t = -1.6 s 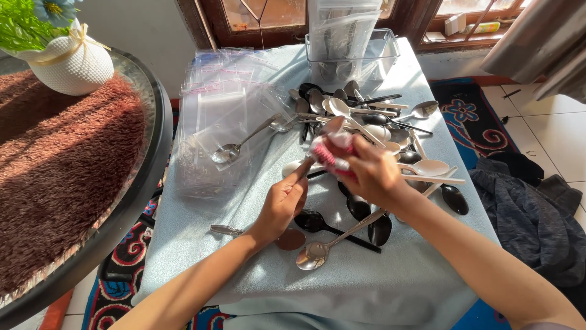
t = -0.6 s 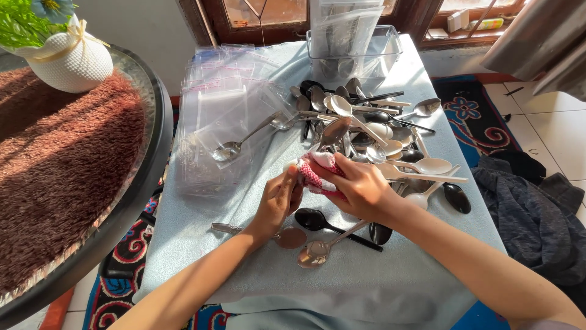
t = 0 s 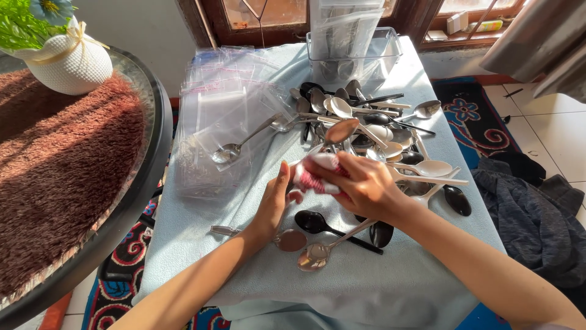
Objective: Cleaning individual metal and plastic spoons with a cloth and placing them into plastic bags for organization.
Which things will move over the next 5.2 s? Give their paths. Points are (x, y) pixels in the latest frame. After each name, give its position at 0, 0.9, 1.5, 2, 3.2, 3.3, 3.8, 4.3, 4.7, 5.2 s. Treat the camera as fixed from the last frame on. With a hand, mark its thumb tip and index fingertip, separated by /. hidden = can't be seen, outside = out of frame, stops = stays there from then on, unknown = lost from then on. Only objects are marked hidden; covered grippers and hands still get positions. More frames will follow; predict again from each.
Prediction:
red and white checkered cloth: (318, 174) (314, 175) (305, 193) (346, 135) (336, 146) (343, 139) (344, 136) (342, 150) (333, 184) (331, 181)
metal spoon: (325, 147) (318, 135) (314, 135) (321, 152) (317, 149) (319, 148) (321, 151) (307, 140) (330, 151) (358, 112)
clear zip bag: (241, 136) (241, 136) (241, 136) (241, 136) (241, 136) (241, 136) (241, 136) (241, 136) (241, 136) (263, 125)
left hand: (285, 166)/(315, 169) (274, 157)/(311, 145) (276, 159)/(313, 145) (309, 180)/(320, 155) (301, 174)/(315, 154) (303, 178)/(316, 156) (305, 184)/(319, 162) (292, 169)/(305, 147) (323, 190)/(332, 193) (301, 123)/(271, 73)
right hand: (327, 185)/(313, 169) (320, 190)/(313, 171) (313, 201)/(297, 188) (350, 152)/(342, 126) (346, 158)/(335, 134) (350, 152)/(343, 127) (350, 149)/(343, 125) (351, 160)/(336, 138) (324, 188)/(306, 171) (375, 132)/(356, 125)

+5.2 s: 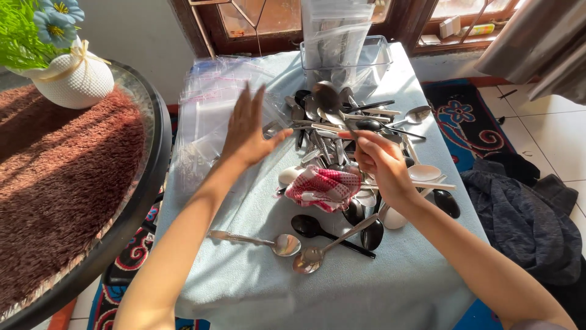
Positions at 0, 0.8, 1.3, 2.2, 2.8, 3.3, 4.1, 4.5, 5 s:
metal spoon: (344, 121) (316, 82) (282, 155) (272, 176) (263, 174) (267, 175) (268, 175) (265, 172) (287, 106)
metal spoon: hidden hidden hidden (253, 175) (250, 174) (246, 174) (251, 175) (249, 173) (272, 103)
clear zip bag: (256, 133) (266, 126) (278, 142) (272, 164) (263, 167) (266, 162) (259, 166) (257, 162) (277, 100)
left hand: (292, 131)/(263, 84) (276, 142)/(242, 87) (309, 161)/(253, 98) (280, 160)/(282, 148) (274, 153)/(272, 151) (274, 152)/(270, 148) (243, 122)/(249, 124) (245, 121)/(246, 120) (239, 132)/(218, 96)
right hand: (361, 140)/(343, 133) (340, 66)/(323, 79) (288, 120)/(276, 103) (297, 142)/(294, 139) (290, 138)/(279, 144) (291, 141)/(280, 130) (276, 134)/(277, 136) (280, 129)/(278, 131) (315, 82)/(309, 73)

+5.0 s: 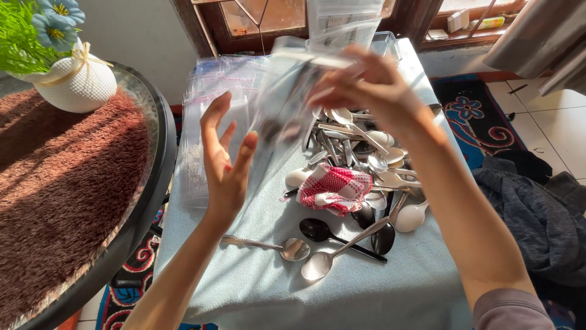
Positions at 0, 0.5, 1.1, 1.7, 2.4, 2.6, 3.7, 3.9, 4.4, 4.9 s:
metal spoon: (299, 108) (350, 39) (344, 51) (291, 148) (285, 150) (289, 157) (296, 168) (301, 169) (302, 163) (313, 157)
metal spoon: (282, 105) (334, 40) (328, 52) (284, 138) (278, 141) (281, 148) (287, 159) (288, 156) (284, 148) (295, 144)
clear zip bag: (288, 103) (334, 39) (325, 44) (294, 123) (289, 129) (292, 136) (299, 150) (301, 148) (294, 139) (303, 134)
left hand: (250, 138)/(226, 99) (243, 149)/(238, 129) (256, 153)/(253, 134) (274, 164)/(273, 154) (264, 155)/(267, 156) (277, 163)/(272, 161) (279, 166)/(276, 168) (277, 164)/(275, 166) (273, 161)/(270, 162) (269, 160)/(276, 152)
right hand: (329, 83)/(321, 73) (351, 20)/(356, 23) (343, 15)/(344, 21) (334, 104)/(317, 111) (342, 112)/(332, 99) (351, 110)/(336, 110) (343, 139)/(325, 119) (343, 133)/(341, 135) (337, 126)/(337, 94) (346, 116)/(345, 119)

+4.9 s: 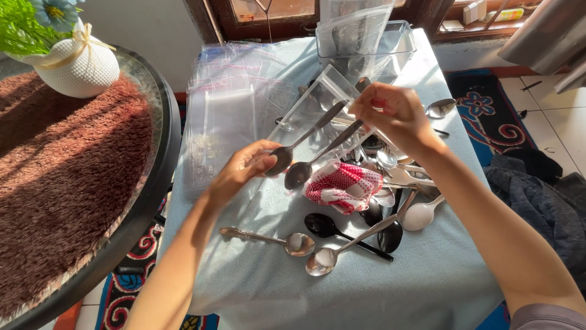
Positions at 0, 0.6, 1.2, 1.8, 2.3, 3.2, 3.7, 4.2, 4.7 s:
red and white checkered cloth: (342, 186) (342, 186) (342, 186) (342, 186) (342, 186) (342, 186) (325, 174) (266, 161) (261, 158)
metal spoon: (320, 154) (317, 182) (309, 183) (330, 52) (352, 24) hidden hidden hidden hidden
metal spoon: (302, 139) (291, 174) (285, 173) (311, 46) (335, 21) hidden hidden hidden hidden
clear zip bag: (313, 130) (306, 168) (302, 167) (307, 34) (328, 18) (340, 43) stops
metal spoon: (295, 124) (295, 124) (295, 124) (295, 124) (295, 124) (295, 124) (295, 124) (295, 124) (289, 67)
left hand: (275, 156)/(282, 147) (321, 127)/(322, 116) (315, 131)/(311, 136) (258, 133)/(257, 96) (240, 145)/(248, 136) (256, 158)/(257, 146) (277, 164)/(275, 163) (260, 149)/(266, 141) (250, 159)/(252, 153)
right hand: (356, 111)/(354, 115) (343, 131)/(339, 131) (330, 146)/(312, 141) (344, 28)/(330, 19) outside/(358, 6) unknown

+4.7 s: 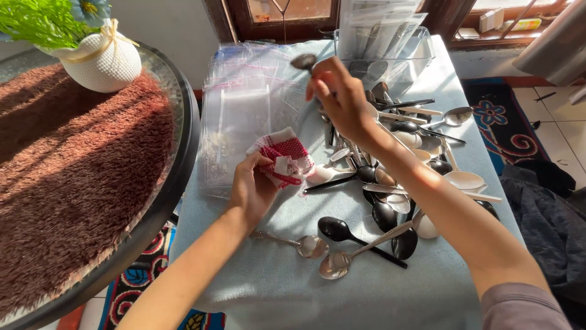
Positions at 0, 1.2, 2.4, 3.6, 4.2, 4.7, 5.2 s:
red and white checkered cloth: (282, 158) (302, 166) (296, 166) (290, 161) (295, 162) (324, 185) (329, 190)
metal spoon: (319, 68) (326, 185) (328, 185) (324, 179) (325, 183) (321, 151) (326, 157)
left hand: (271, 158)/(273, 153) (325, 176)/(320, 166) (321, 172)/(319, 161) (306, 164)/(303, 158) (306, 163)/(306, 162) (340, 200)/(335, 198) (354, 200)/(340, 165)
right hand: (314, 84)/(312, 83) (338, 197)/(329, 206) (338, 196)/(333, 209) (347, 190)/(336, 205) (347, 215)/(327, 206) (335, 213)/(336, 172) (340, 196)/(339, 179)

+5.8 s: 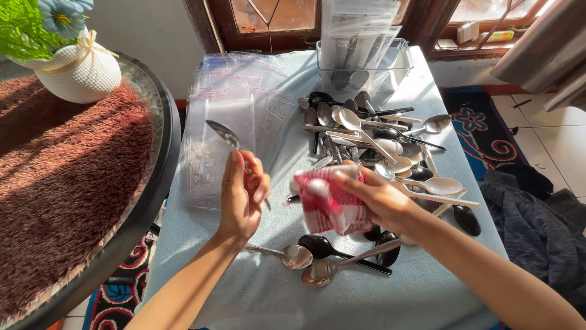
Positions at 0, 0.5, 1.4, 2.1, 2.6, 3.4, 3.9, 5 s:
red and white checkered cloth: (332, 199) (330, 180) (315, 169) (333, 147) (327, 156) (344, 171) (351, 159) (330, 154)
metal spoon: (241, 156) (316, 184) (303, 184) (316, 181) (307, 179) (311, 174) (306, 167) (304, 170)
left hand: (235, 154)/(254, 163) (307, 200)/(322, 184) (299, 188)/(317, 191) (308, 198)/(320, 190) (301, 192)/(311, 185) (305, 193)/(315, 183) (301, 190)/(307, 166) (299, 192)/(309, 166)
right hand: (337, 178)/(333, 180) (336, 185)/(331, 169) (330, 177)/(310, 164) (348, 156)/(328, 144) (328, 172)/(315, 162) (339, 175)/(345, 162) (339, 172)/(335, 151) (337, 169)/(323, 148)

